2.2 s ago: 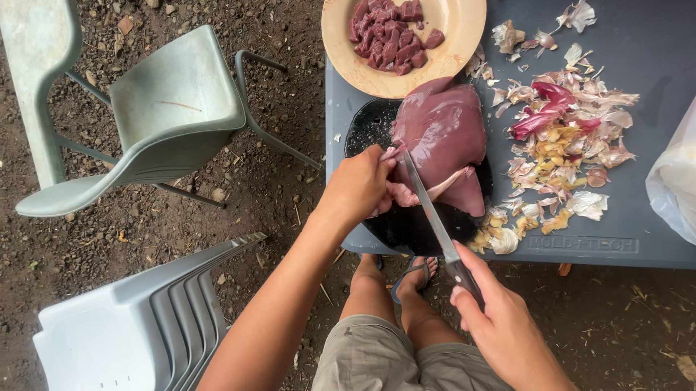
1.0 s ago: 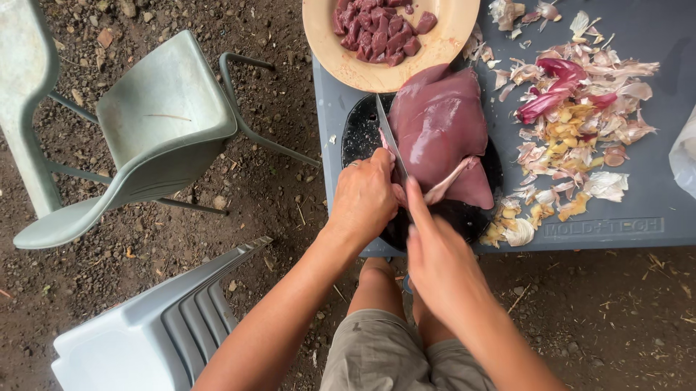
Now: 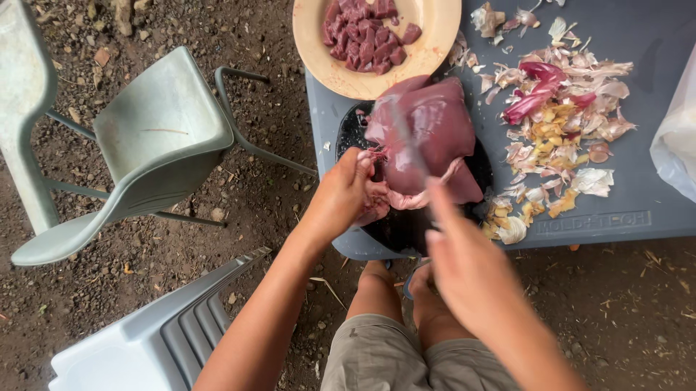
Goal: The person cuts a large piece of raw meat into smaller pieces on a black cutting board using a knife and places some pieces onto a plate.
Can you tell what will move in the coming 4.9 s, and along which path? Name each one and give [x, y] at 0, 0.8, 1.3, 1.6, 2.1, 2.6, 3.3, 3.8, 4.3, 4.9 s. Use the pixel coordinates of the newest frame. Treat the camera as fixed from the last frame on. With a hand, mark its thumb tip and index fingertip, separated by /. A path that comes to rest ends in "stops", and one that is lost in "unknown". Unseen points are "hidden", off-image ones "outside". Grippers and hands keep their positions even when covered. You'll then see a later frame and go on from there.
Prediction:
serrated knife with dark handle: [421, 168] [401, 162] [436, 167] [392, 136] [409, 128] [483, 109] [521, 124] [504, 137] [504, 118] [503, 128]
pale pink strip of fatty tissue: [376, 195] [403, 199] [393, 200] [396, 202] [399, 198] [393, 196] outside [416, 16] outside outside
left hand: [370, 160]/[370, 167] [391, 172]/[377, 157] [417, 150]/[426, 143] [408, 150]/[417, 139] [408, 149]/[414, 135] [397, 125]/[402, 116] outside outside [431, 36]/[442, 31] [408, 24]/outside
right hand: [436, 236]/[440, 182] [445, 214]/[444, 172] [472, 219]/[475, 180] [431, 183]/[429, 149] [444, 180]/[443, 141] [501, 177]/[528, 131] [518, 195]/[552, 154] [500, 196]/[533, 157] [494, 187]/[528, 147] [502, 196]/[520, 164]

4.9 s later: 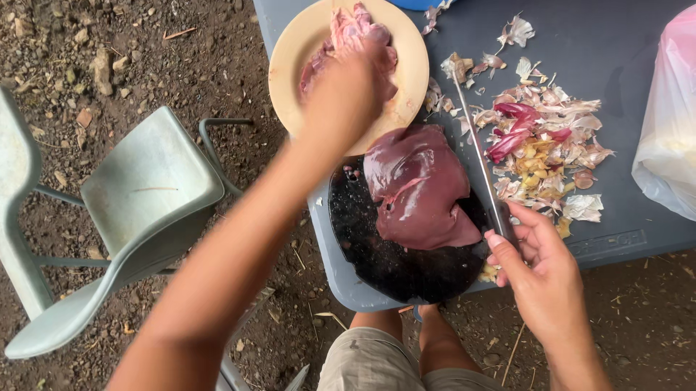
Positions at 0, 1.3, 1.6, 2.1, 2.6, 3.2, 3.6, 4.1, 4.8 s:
serrated knife with dark handle: [484, 174] [486, 218] [437, 230] [430, 246] [389, 217] [405, 229] [386, 209] [387, 210] [425, 254]
pale pink strip of fatty tissue: [359, 35] [370, 68] stops
left hand: [381, 86]/[377, 59] [386, 191]/[412, 194] [351, 213]/[353, 197] [387, 229]/[373, 206] stops
right hand: [493, 240]/[504, 205] [504, 271]/[499, 234] [470, 285]/[460, 251] [470, 308]/[455, 263] [428, 274]/[410, 232] [441, 286]/[422, 242] [424, 258]/[402, 218] [424, 260]/[403, 221] [459, 316]/[439, 271]

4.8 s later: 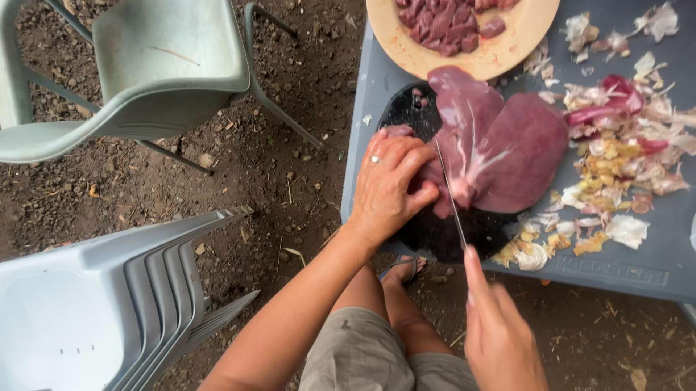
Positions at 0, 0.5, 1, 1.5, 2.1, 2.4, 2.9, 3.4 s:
serrated knife with dark handle: [459, 226] [453, 220] [464, 269] [524, 203] [497, 191] [501, 193] [555, 216] [552, 213]
smooth lobe of raw liver: hidden hidden [416, 165] [423, 184] [446, 206] [446, 206] [450, 208] [430, 198]
left hand: [428, 183]/[429, 153] [426, 183]/[426, 151] [419, 166]/[419, 141] [448, 213]/[459, 176] [443, 166]/[485, 153] [421, 126]/[478, 96] [427, 222]/[441, 174] [493, 209]/[511, 123]
right hand: [467, 300]/[470, 248] [463, 293]/[463, 241] [483, 347]/[482, 301] [556, 266]/[536, 231] [527, 245]/[506, 211] [532, 248]/[512, 213] [572, 273]/[559, 238] [564, 265]/[554, 233]

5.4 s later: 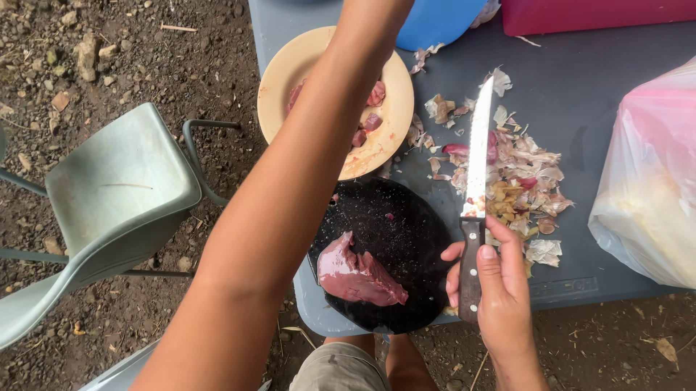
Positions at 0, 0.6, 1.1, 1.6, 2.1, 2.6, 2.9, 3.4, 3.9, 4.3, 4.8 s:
serrated knife with dark handle: [474, 200] [437, 234] [448, 249] [439, 256] [397, 274] [401, 284] [367, 246] [370, 247] [396, 285] [369, 243] [389, 249]
smooth lobe of raw liver: [357, 274] [372, 287] [365, 281] [363, 240] [370, 234] [356, 231] [352, 231] [356, 228] [359, 230] [368, 228] [390, 222]
left hand: outside [368, 277]/[376, 257] [383, 278]/[387, 255] [340, 234]/[316, 202] [354, 244]/[348, 223] [349, 246]/[345, 229] [350, 244]/[344, 230] [354, 247]/[345, 226] [350, 246]/[343, 227] [351, 245]/[342, 226] [355, 247]/[331, 237]
right hand: [488, 246]/[480, 217] [455, 274]/[446, 249] [466, 289]/[458, 259] [446, 315]/[451, 264] [420, 339]/[415, 285] [420, 345]/[418, 292] [390, 302]/[386, 260] [391, 300]/[387, 257] [413, 350]/[410, 298] [387, 302]/[384, 257] [405, 307]/[405, 261]

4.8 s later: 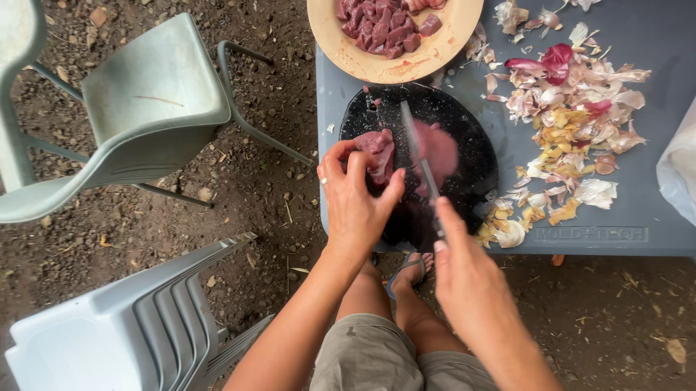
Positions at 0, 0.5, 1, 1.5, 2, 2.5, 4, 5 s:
serrated knife with dark handle: [430, 182] [455, 206] [428, 220] [406, 176] [400, 172] [417, 224] [419, 211] [425, 214]
thick chunk of raw liver: [375, 154] [402, 159] [398, 155] [400, 149] [398, 140] stops
small piece of raw liver: hidden hidden hidden hidden [384, 173] [372, 172] [379, 159] [367, 162]
left hand: [393, 178]/[371, 161] [377, 174]/[390, 140] [394, 178]/[396, 158] [391, 184]/[391, 166] [387, 185]/[388, 166] [378, 183]/[371, 173] [379, 176]/[374, 151] [368, 171]/[360, 158]
right hand: [438, 244]/[446, 198] [461, 268]/[472, 220] [446, 291]/[446, 236] [421, 237]/[421, 191] [413, 235]/[414, 188] [435, 291]/[432, 236] [434, 282]/[431, 226] [442, 281]/[445, 230]

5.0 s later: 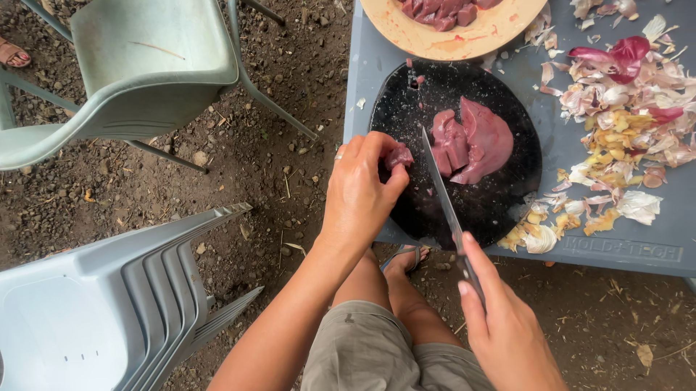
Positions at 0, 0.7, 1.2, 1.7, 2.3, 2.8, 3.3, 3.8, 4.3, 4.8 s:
serrated knife with dark handle: [451, 217] [432, 221] [427, 196] [426, 197] [424, 188] [435, 205] [439, 222] [402, 225] [382, 215] [423, 218]
small piece of raw liver: [398, 157] [405, 160] [410, 168] [410, 166] [412, 166] [421, 188] [388, 158] [388, 140] [388, 122] [388, 104]
left hand: [398, 167]/[392, 152] [401, 178]/[397, 160] [402, 179]/[403, 160] [409, 184]/[406, 166] [410, 184]/[410, 170] [412, 187]/[408, 177] [393, 157]/[396, 138] [397, 166]/[398, 152] [391, 116]/[397, 102] [394, 170]/[400, 152]
right hand: [464, 289]/[472, 237] [445, 293]/[447, 234] [436, 262]/[441, 210] [433, 261]/[439, 208] [434, 262]/[439, 209] [445, 268]/[451, 217] [440, 290]/[456, 240] [385, 291]/[412, 239] [361, 277]/[391, 235] [393, 279]/[429, 242]

